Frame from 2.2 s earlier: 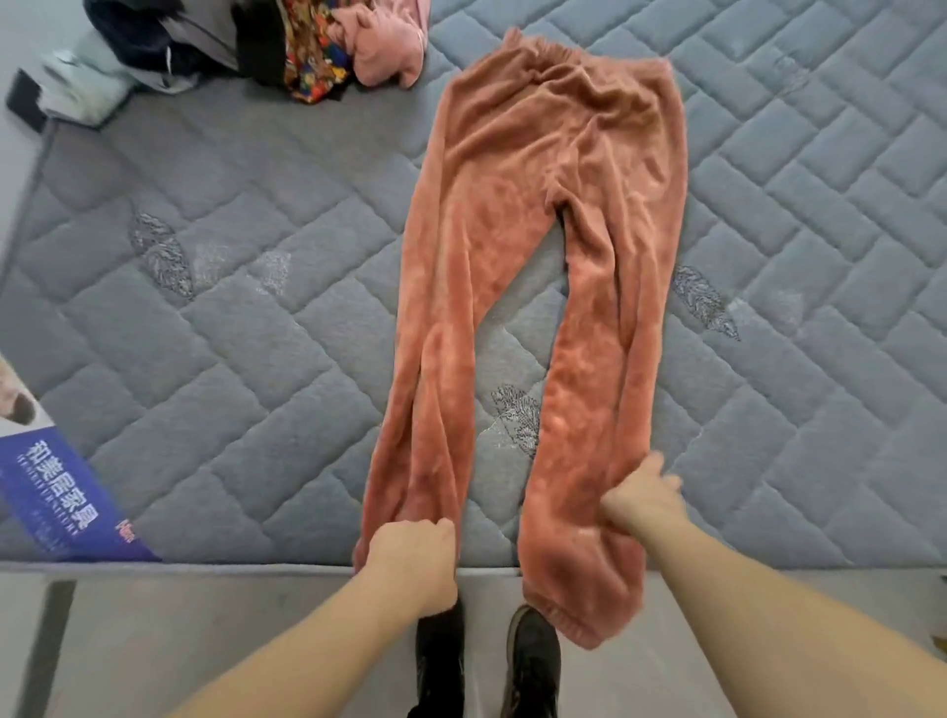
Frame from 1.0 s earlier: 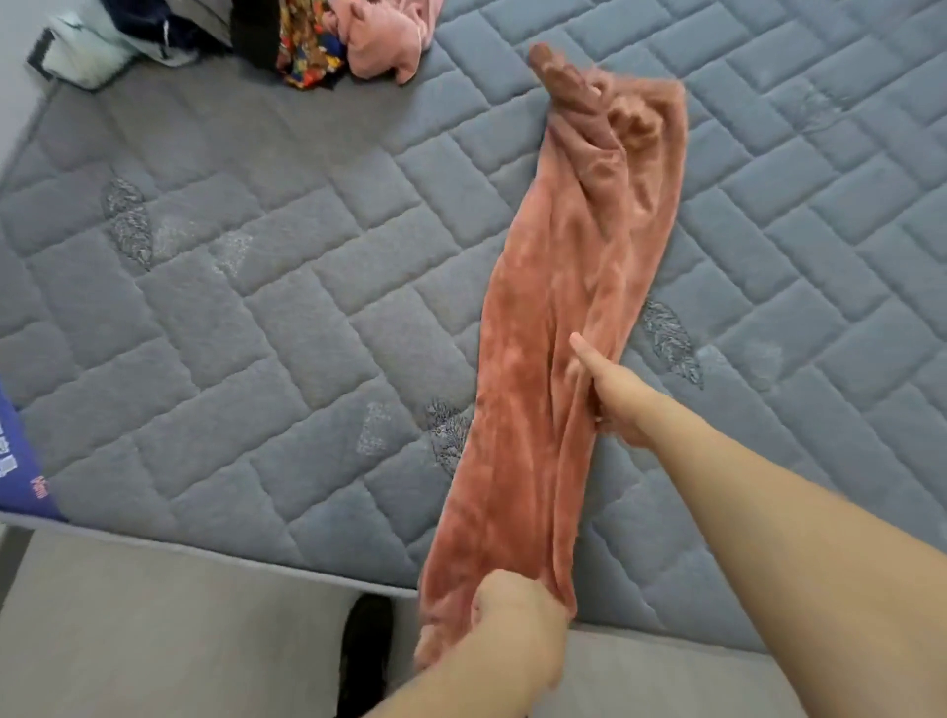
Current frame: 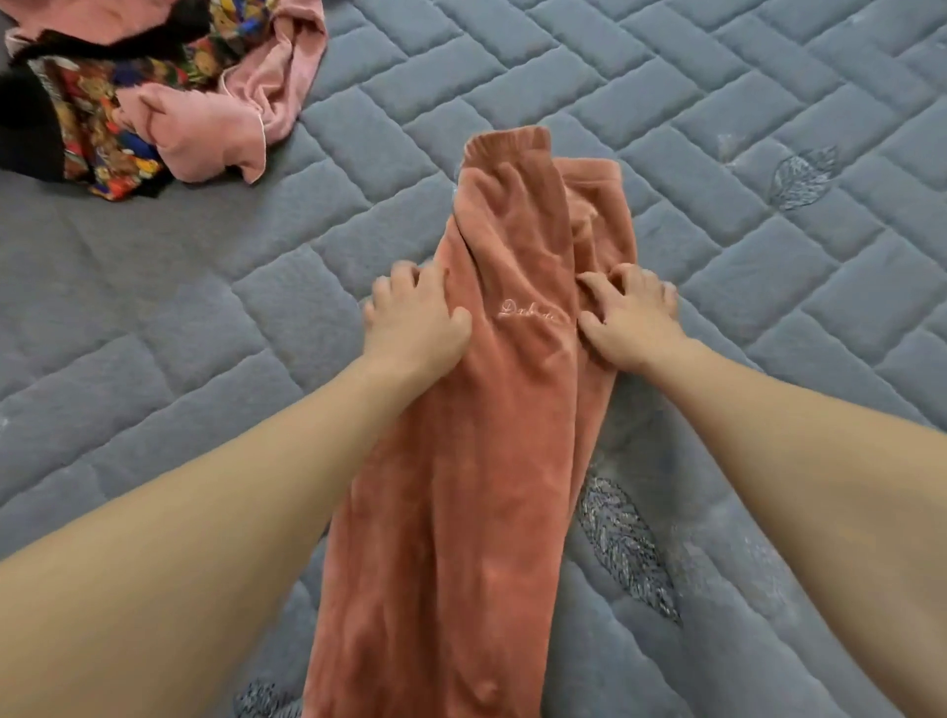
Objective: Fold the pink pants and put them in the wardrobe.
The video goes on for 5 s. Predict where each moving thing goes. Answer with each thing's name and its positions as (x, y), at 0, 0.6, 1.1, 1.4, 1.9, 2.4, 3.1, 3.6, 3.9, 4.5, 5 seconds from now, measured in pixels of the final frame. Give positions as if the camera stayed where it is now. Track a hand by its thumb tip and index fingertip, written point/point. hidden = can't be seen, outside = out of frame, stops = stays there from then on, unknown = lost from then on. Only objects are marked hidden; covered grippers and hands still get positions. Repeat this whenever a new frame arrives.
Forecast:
pink fleece pants: (481, 459) (552, 383) (527, 379) (516, 379) (545, 311) (540, 403) (487, 623) (469, 625) (470, 623) (465, 709) (478, 658)
left hand: (453, 310)/(434, 280) (631, 241)/(627, 230) (595, 198)/(583, 176) (590, 183)/(589, 176) (616, 123)/(625, 93) (536, 326)/(544, 294) outside (401, 709)/(383, 705) outside outside outside
right hand: (583, 309)/(586, 271) (658, 285)/(659, 263) (633, 288)/(640, 269) (642, 292)/(645, 266) (641, 289)/(638, 280) (622, 307)/(642, 276) (625, 535)/(579, 534) (500, 601)/(533, 589) outside outside/(606, 710) outside

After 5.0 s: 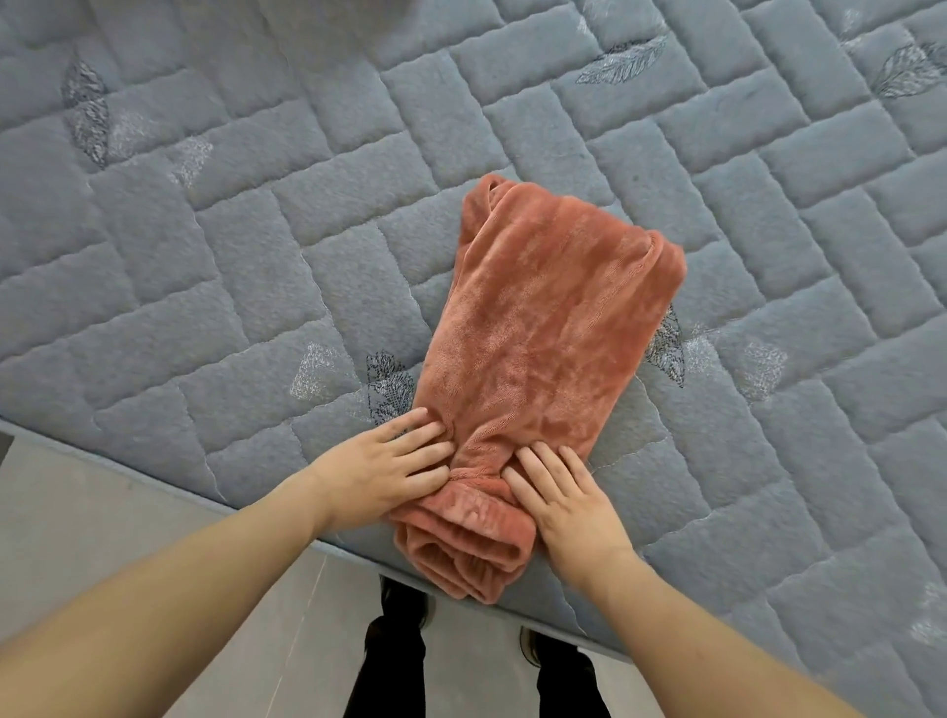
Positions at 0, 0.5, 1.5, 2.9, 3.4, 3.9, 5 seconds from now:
pink fleece pants: (533, 370) (563, 291) (552, 277) hidden hidden hidden hidden
left hand: (416, 493)/(437, 470) (539, 235)/(510, 230) (561, 170)/(494, 171) unknown
right hand: (543, 550)/(514, 482) (627, 289)/(602, 316) (627, 196)/(657, 240) unknown

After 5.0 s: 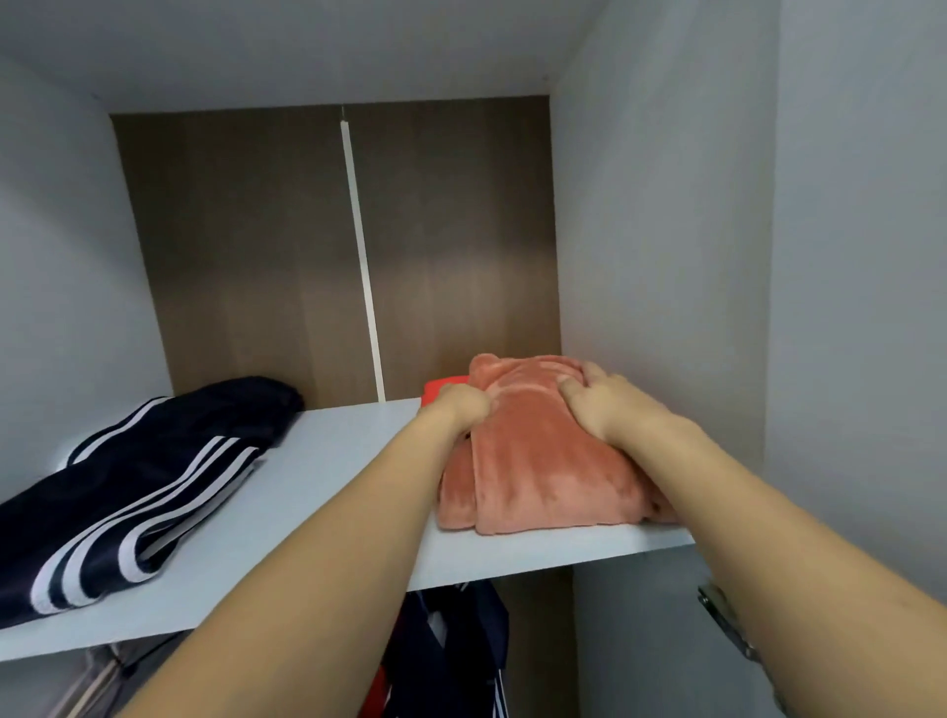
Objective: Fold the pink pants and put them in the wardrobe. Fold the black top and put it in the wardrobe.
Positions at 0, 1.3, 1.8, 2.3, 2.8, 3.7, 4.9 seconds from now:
pink fleece pants: (540, 447) (572, 433) (587, 496) (587, 496) hidden hidden hidden
left hand: (494, 403)/(479, 406) (501, 362)/(484, 346) (569, 344)/(555, 259) unknown
right hand: (561, 371)/(576, 362) (633, 351)/(646, 319) (796, 371)/(824, 257) unknown

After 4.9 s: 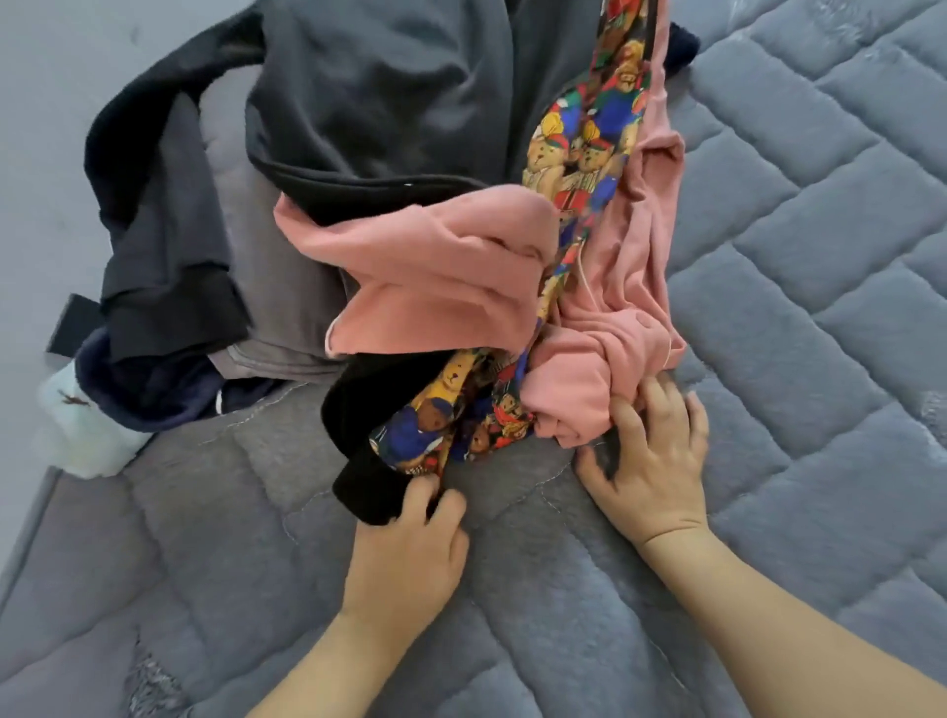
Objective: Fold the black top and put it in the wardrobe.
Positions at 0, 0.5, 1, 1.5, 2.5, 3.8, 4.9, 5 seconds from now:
black top with teddy-bear print sleeve: (422, 133) (418, 178) (455, 596) (479, 663) outside outside outside outside
pink collared pajama shirt: (592, 311) (592, 309) (707, 674) (532, 426) stops
left hand: (448, 515)/(445, 503) (464, 494)/(448, 487) outside outside outside (371, 648)/(366, 639) (455, 518)/(437, 466) (454, 516)/(436, 464)
right hand: (589, 437)/(614, 393) (604, 436)/(618, 420) outside outside outside outside (592, 577)/(608, 500) (587, 575)/(605, 497)

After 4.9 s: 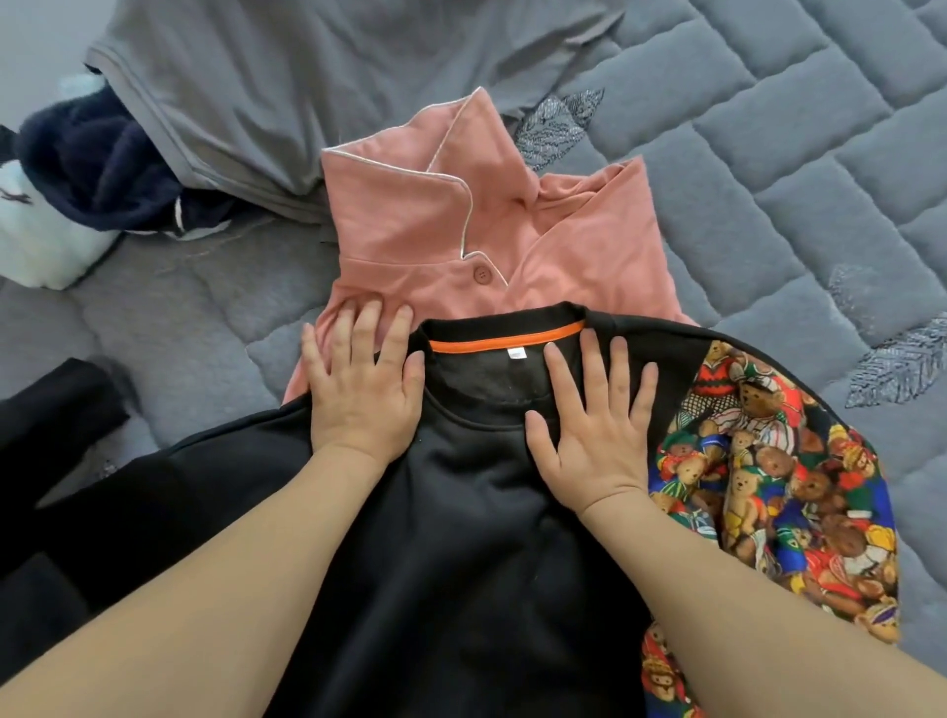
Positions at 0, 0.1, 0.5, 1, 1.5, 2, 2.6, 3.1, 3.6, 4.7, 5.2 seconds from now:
black top with teddy-bear print sleeve: (481, 548) (477, 557) (500, 672) outside outside outside outside outside outside outside outside
left hand: (413, 356)/(398, 313) (412, 355)/(397, 312) (454, 399)/(441, 329) outside outside/(930, 700) (337, 659)/(286, 590) outside outside outside outside outside
right hand: (535, 414)/(555, 347) (530, 410)/(553, 343) (888, 627)/(893, 562) outside outside (516, 677)/(523, 574) (234, 474)/(254, 442) (244, 432)/(265, 417) (516, 623)/(530, 558) outside outside

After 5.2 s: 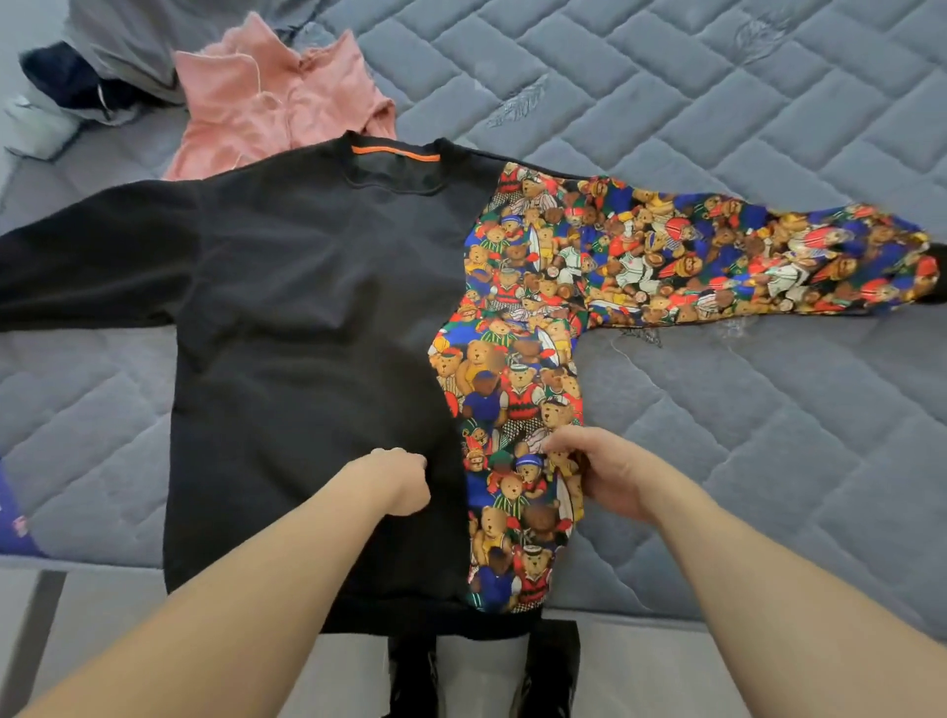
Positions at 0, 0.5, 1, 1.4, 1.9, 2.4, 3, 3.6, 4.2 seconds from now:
black top with teddy-bear print sleeve: (370, 378) (393, 374) (348, 327) (371, 290) (395, 278) (396, 274) (324, 290) (274, 270) (379, 301)
left hand: (410, 488)/(415, 475) (442, 367)/(438, 330) (327, 195)/(322, 186) (324, 148)/(330, 139) (321, 210)/(323, 196) (327, 206)/(327, 168) (204, 250)/(166, 222) (37, 274)/(51, 287) (370, 201)/(387, 169)
right hand: (533, 456)/(520, 453) (548, 374)/(559, 342) (452, 222)/(457, 206) (473, 157)/(475, 152) (483, 193)/(491, 189) (473, 190)/(488, 175) (272, 202)/(285, 174) (236, 249)/(241, 199) (476, 104)/(451, 141)

